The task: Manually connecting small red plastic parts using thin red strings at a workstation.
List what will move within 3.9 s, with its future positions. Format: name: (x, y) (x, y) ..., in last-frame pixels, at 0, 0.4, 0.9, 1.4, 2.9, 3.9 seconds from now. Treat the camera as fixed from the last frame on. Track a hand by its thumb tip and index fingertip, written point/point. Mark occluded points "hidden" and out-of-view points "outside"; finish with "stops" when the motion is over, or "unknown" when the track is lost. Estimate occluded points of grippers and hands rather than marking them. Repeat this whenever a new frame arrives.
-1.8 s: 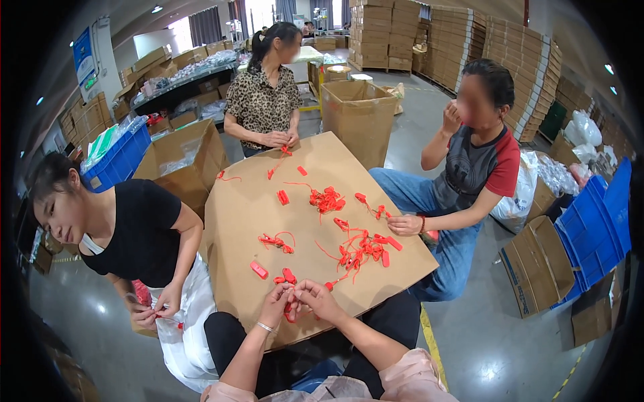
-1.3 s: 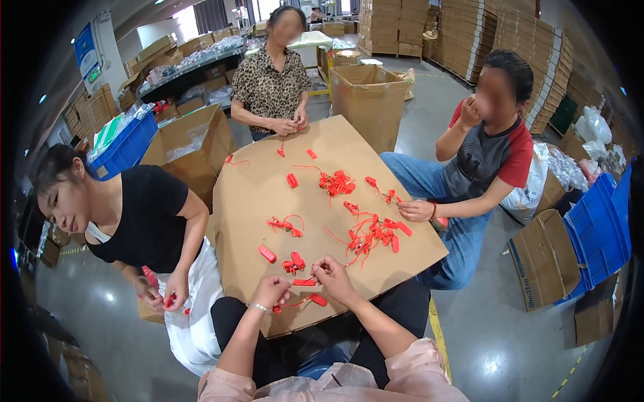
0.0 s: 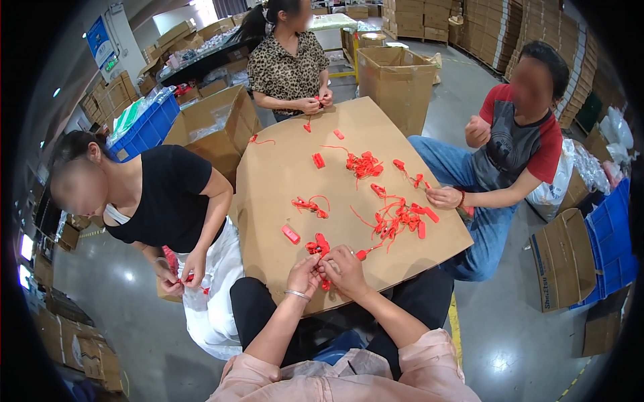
red plastic tag: (323, 273) (320, 272) (336, 278) (336, 278) (321, 263) (326, 282)
red string with plastic parts: (325, 283) (318, 282) (334, 283) (334, 284) (324, 284) (339, 288)
left hand: (314, 257)/(317, 257) (320, 258)/(323, 259) (324, 263)/(324, 261) (324, 267)/(324, 265) (307, 257)/(310, 259) (317, 279)/(317, 284)
right hand: (328, 263)/(329, 259) (328, 265)/(329, 258) (331, 263)/(332, 260) (331, 264)/(330, 262) (327, 270)/(324, 264) (334, 283)/(327, 278)

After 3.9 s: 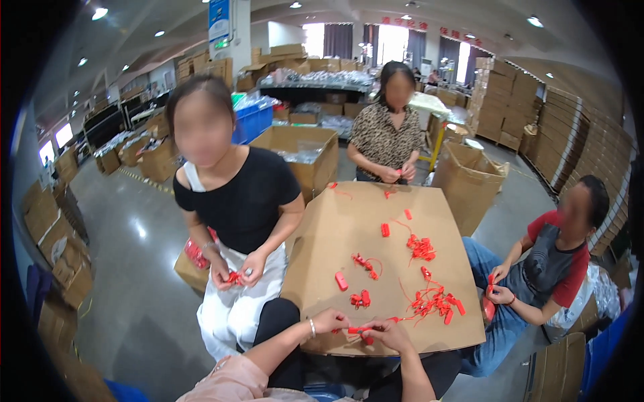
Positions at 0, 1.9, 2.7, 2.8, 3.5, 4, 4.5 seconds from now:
red plastic tag: (357, 330) (363, 309) (340, 315) (342, 318) (348, 316) (383, 248) (383, 248)
red string with plastic parts: (365, 339) (352, 331) (353, 326) (354, 328) (351, 322) (385, 251) (385, 251)
red string with plastic parts: (395, 320) (395, 320) (395, 320) (395, 320) (395, 320) (380, 326) (380, 327)
left hand: (350, 324)/(347, 329) (367, 311)/(368, 307) (349, 324)/(348, 324) (349, 325)/(347, 325) (349, 313)/(352, 315) (370, 303)/(371, 296) (358, 304)/(360, 296)
right hand: (366, 332)/(362, 326) (377, 311)/(373, 307) (371, 317)/(369, 316) (370, 317)/(369, 316) (360, 321)/(359, 320) (386, 328)/(390, 322) (393, 260)/(394, 259)

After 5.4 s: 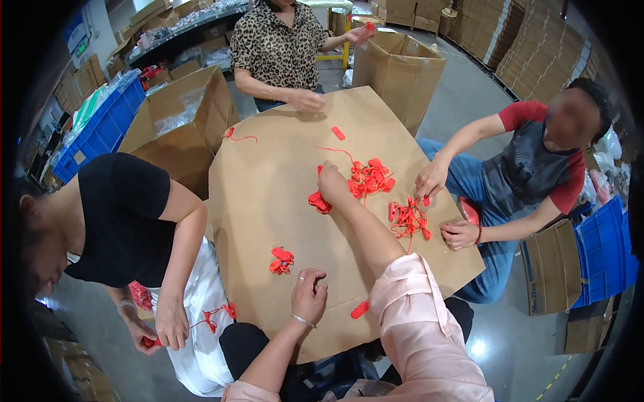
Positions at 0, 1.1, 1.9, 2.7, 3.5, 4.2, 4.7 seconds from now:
red string with plastic parts: (360, 310) (360, 310) (360, 310) (360, 310) (360, 310) (332, 328) (334, 323)
red plastic tag: hidden hidden (368, 280) (377, 262) (338, 324) (332, 319) (333, 315)
red plastic tag: hidden hidden (368, 265) (294, 287) (288, 294) stops
red plastic tag: (321, 171) (298, 197) stops
left hand: (323, 285)/(323, 277) (323, 284)/(324, 277) (329, 284)/(328, 276) (296, 285)/(295, 285) (330, 323)/(332, 322) (321, 317)/(324, 318) (321, 314)/(324, 315)
right hand: (324, 178)/(328, 172) (332, 169)/(337, 166) (363, 267)/(358, 264) (375, 263)/(374, 251) (332, 327)/(338, 316) (352, 304)/(349, 300) (383, 281)/(392, 283)

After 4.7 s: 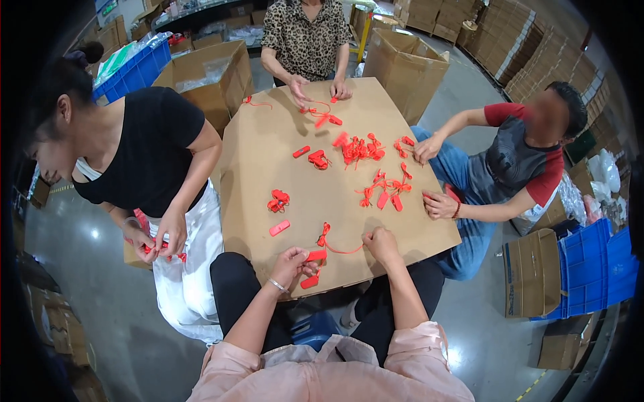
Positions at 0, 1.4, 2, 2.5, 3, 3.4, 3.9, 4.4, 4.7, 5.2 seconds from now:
red plastic tag: (316, 256) (319, 254) (320, 255) (321, 255) (321, 255) (322, 256) (321, 255) (321, 242) (329, 238) (334, 233)
left hand: (306, 252)/(309, 255) (310, 249)/(312, 251) (311, 250)/(314, 252) (314, 250)/(315, 251) (314, 250)/(316, 252) (316, 250)/(319, 252) (316, 248)/(319, 250) (323, 242)/(323, 243) stops
right hand: (365, 237)/(373, 240) (330, 252)/(333, 249) (331, 253)/(333, 250) (331, 254)/(334, 251) (331, 254)/(332, 250) (330, 255)/(333, 252) (328, 254)/(327, 250) (331, 246)/(335, 242) (347, 232)/(343, 236) (357, 223)/(350, 218)

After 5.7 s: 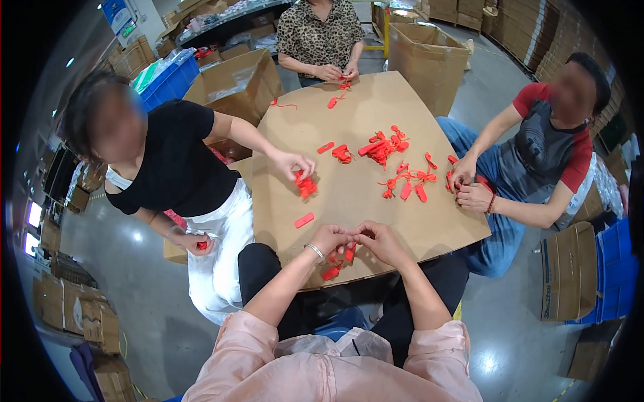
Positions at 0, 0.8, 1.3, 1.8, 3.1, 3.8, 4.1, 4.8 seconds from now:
red string with plastic parts: (332, 267) (335, 268) (337, 267) (342, 267) (345, 261) (342, 266) (348, 264) (340, 264)
red plastic tag: (350, 252) (362, 253) (352, 223) (349, 216) (362, 227) (354, 236) (363, 244) (353, 239)
left hand: (349, 235)/(350, 237) (353, 244)/(358, 246) (342, 222)/(348, 221) (340, 218)/(342, 221) (357, 212)/(356, 215) (357, 222)/(355, 225) (361, 232)/(360, 243) (342, 227)/(342, 234)
right hand: (358, 238)/(357, 236) (363, 231)/(359, 231) (355, 228)/(348, 230) (352, 227)/(351, 225) (376, 223)/(373, 220) (365, 227)/(362, 224) (369, 233)/(367, 233) (362, 243)/(358, 238)

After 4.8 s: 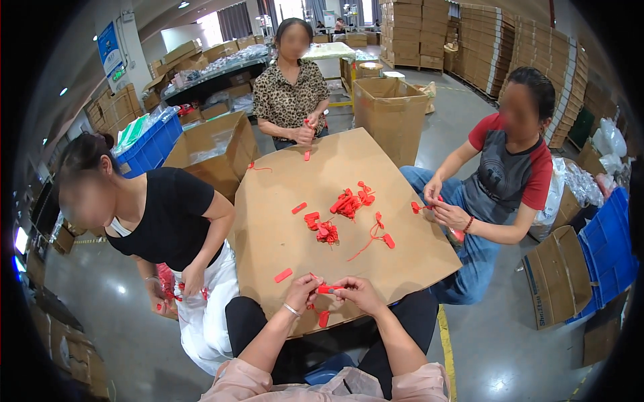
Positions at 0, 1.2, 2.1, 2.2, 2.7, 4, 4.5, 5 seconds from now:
red string with plastic parts: (319, 312) (324, 304) (338, 306) (340, 306) (327, 297) (328, 309) (314, 277) (304, 241)
red plastic tag: (329, 288) (345, 289) (340, 279) (342, 280) (332, 273) (316, 304) (318, 268) (304, 233)
left hand: (318, 279)/(319, 285) (328, 285)/(331, 287) (337, 282)/(336, 277) (343, 284)/(343, 280) (330, 275)/(331, 274) (320, 309)/(322, 307) (314, 272)/(317, 274) (282, 255)/(283, 251)
right hand: (337, 291)/(333, 287) (349, 288)/(347, 287) (350, 278)/(348, 275) (353, 281)/(349, 275) (326, 305)/(324, 295) (330, 301)/(329, 296) (337, 289)/(338, 285) (365, 256)/(364, 253)

